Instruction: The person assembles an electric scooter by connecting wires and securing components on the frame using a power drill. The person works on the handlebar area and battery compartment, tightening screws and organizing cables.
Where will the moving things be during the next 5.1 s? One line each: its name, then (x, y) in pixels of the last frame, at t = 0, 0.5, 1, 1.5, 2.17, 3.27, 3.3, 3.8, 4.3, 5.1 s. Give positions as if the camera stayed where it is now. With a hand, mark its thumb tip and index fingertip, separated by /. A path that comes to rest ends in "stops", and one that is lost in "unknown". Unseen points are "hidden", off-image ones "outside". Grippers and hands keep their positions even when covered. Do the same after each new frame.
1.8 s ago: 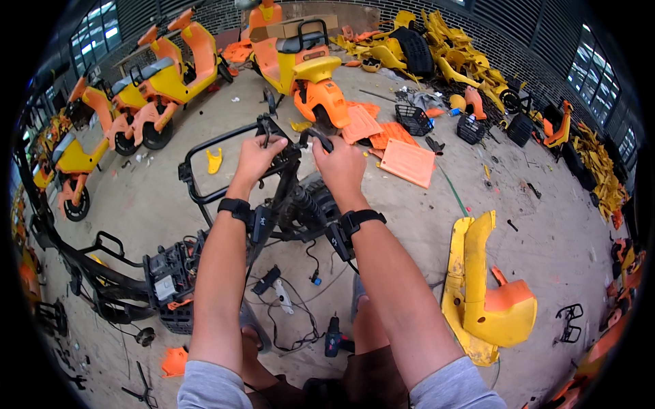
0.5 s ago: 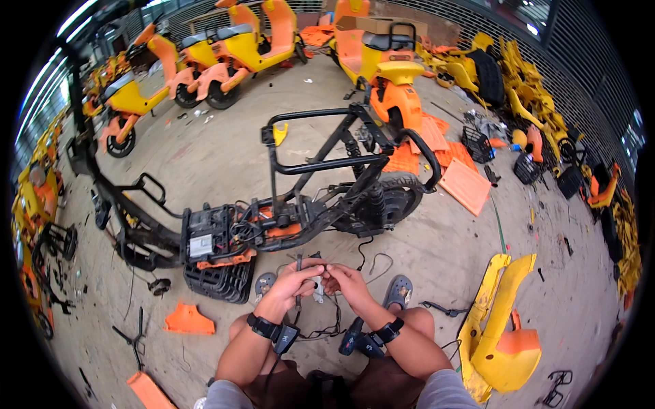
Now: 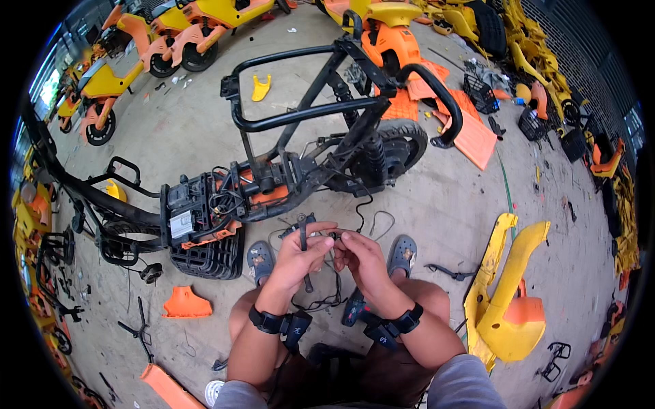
dark metal wrench: (304, 245) (299, 236) (315, 260) (317, 261) (334, 251) (319, 274) (319, 276) (286, 271) (299, 262) (361, 93)
small bolt: (336, 236) (337, 236) (327, 260) (320, 268) hidden (439, 332) (437, 327) hidden hidden hidden
left hand: (330, 240)/(334, 226) (326, 234)/(326, 233) (317, 267)/(311, 263) (314, 269)/(310, 266) (338, 259)/(334, 255) (322, 260)/(321, 252) (322, 260)/(322, 252) (290, 263)/(290, 256) (306, 268)/(310, 259) (367, 96)/(349, 100)
right hand: (346, 234)/(330, 234) (341, 236)/(335, 240) (338, 261)/(334, 258) (327, 276)/(325, 269) outside (444, 335)/(443, 327) (443, 332)/(441, 324) (413, 341)/(418, 332) (474, 302)/(474, 291) (424, 86)/(424, 89)

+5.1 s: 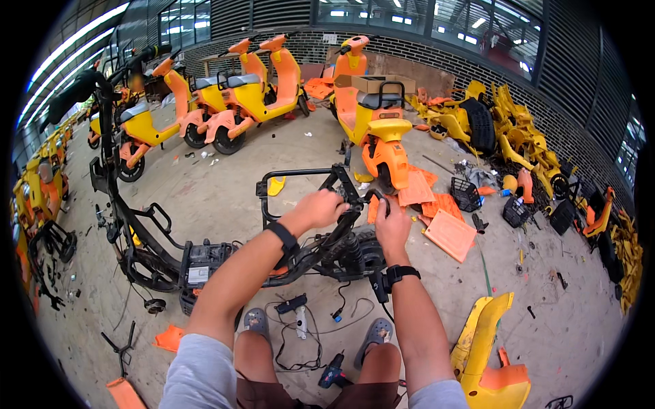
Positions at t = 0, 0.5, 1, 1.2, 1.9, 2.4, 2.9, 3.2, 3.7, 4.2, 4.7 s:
dark metal wrench: (343, 206) (350, 197) hidden hidden hidden (340, 186) hidden hidden hidden (345, 194) (342, 199)
left hand: (346, 208)/(336, 210) (352, 195)/(342, 194) (357, 207)/(340, 193) (352, 218)/(340, 191) (345, 211)/(339, 197) (353, 197)/(348, 205) (362, 200)/(359, 207) (368, 204)/(377, 210) (358, 203)/(361, 214) (352, 197)/(341, 205) (347, 195)/(336, 206)

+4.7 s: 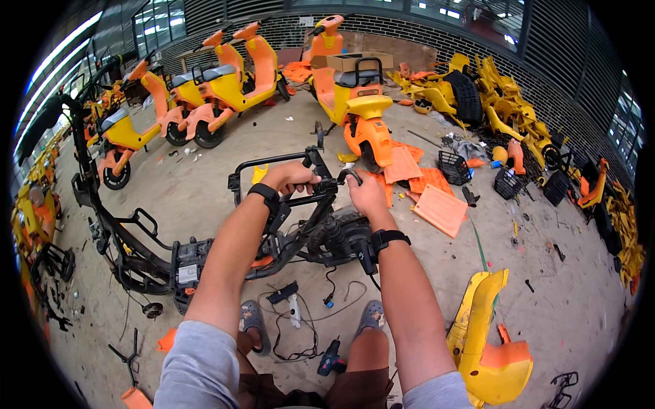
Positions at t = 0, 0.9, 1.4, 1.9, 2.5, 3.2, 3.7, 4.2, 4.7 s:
left hand: (320, 178)/(310, 191) (322, 180)/(311, 193) (325, 187)/(330, 190) (329, 185)/(334, 188) (324, 179)/(324, 175) (323, 175)/(322, 174) (314, 176)/(312, 176) (321, 183)/(314, 182) (307, 170)/(294, 170)

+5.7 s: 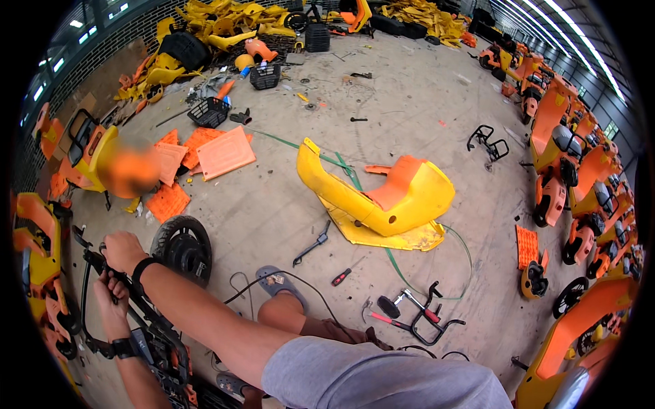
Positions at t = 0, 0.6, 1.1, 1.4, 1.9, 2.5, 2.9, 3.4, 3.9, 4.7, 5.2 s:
dark metal wrench: (111, 286) (106, 277) (103, 269) (103, 271) (161, 308) (267, 344) (251, 341) (283, 318) (310, 234) (277, 276) (259, 299)
left hand: (104, 267)/(108, 271) (91, 258)/(100, 254) (107, 263)/(106, 261) (106, 263)/(106, 264) (148, 317)/(159, 305) unknown
right hand: (106, 250)/(112, 250) (109, 249)/(114, 245) (107, 249)/(113, 246) (108, 256)/(115, 251) (169, 330)/(160, 314) (266, 344)/(254, 348) (264, 344)/(250, 348) (283, 316)/(267, 315) (314, 234)/(304, 221) (265, 301)/(254, 302) (268, 300)/(250, 302)

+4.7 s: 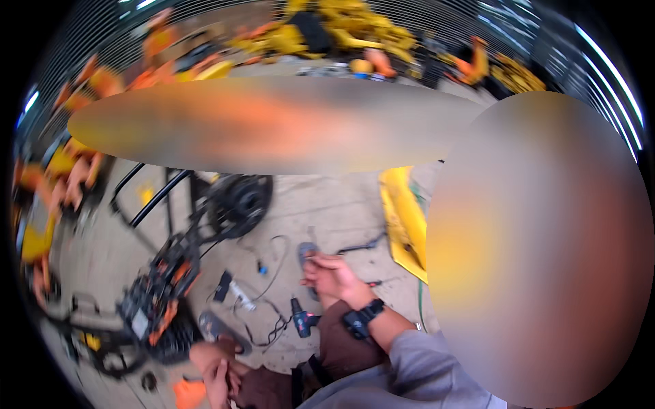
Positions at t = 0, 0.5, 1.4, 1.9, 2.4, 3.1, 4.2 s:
dark metal wrench: (343, 241) (315, 253) (326, 244) (311, 253) (295, 262) (289, 264) (301, 265)
left hand: (221, 359)/(229, 365) (212, 355)/(217, 368) (218, 349)/(228, 352) (210, 356)/(220, 357) (208, 362)/(217, 360) (205, 362)/(214, 359) (219, 360)/(227, 345)
right hand: (319, 257)/(307, 254) (323, 257)/(305, 253) (331, 247)/(320, 240) (376, 227)/(364, 219) (303, 274)/(288, 267) (294, 277)/(281, 271) (308, 270)/(294, 265)

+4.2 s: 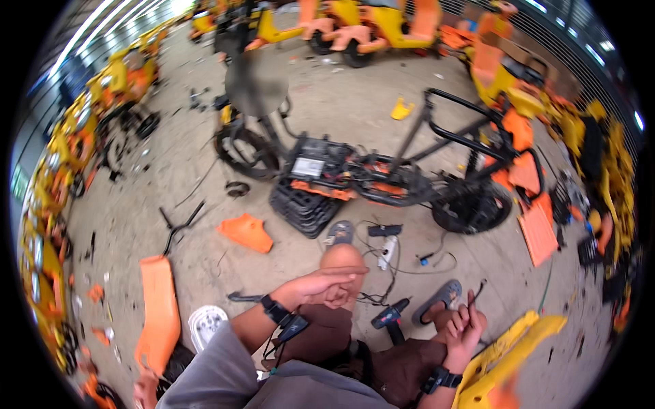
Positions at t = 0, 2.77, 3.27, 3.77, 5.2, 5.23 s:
dark metal wrench: (476, 298) (481, 293) (481, 292) (481, 294) (521, 171) (525, 159)
right hand: (475, 306)/(472, 291) (473, 304)/(473, 288) (473, 304)/(473, 288) (472, 305)/(472, 289) (523, 182)/(525, 173) (525, 175)/(529, 168)

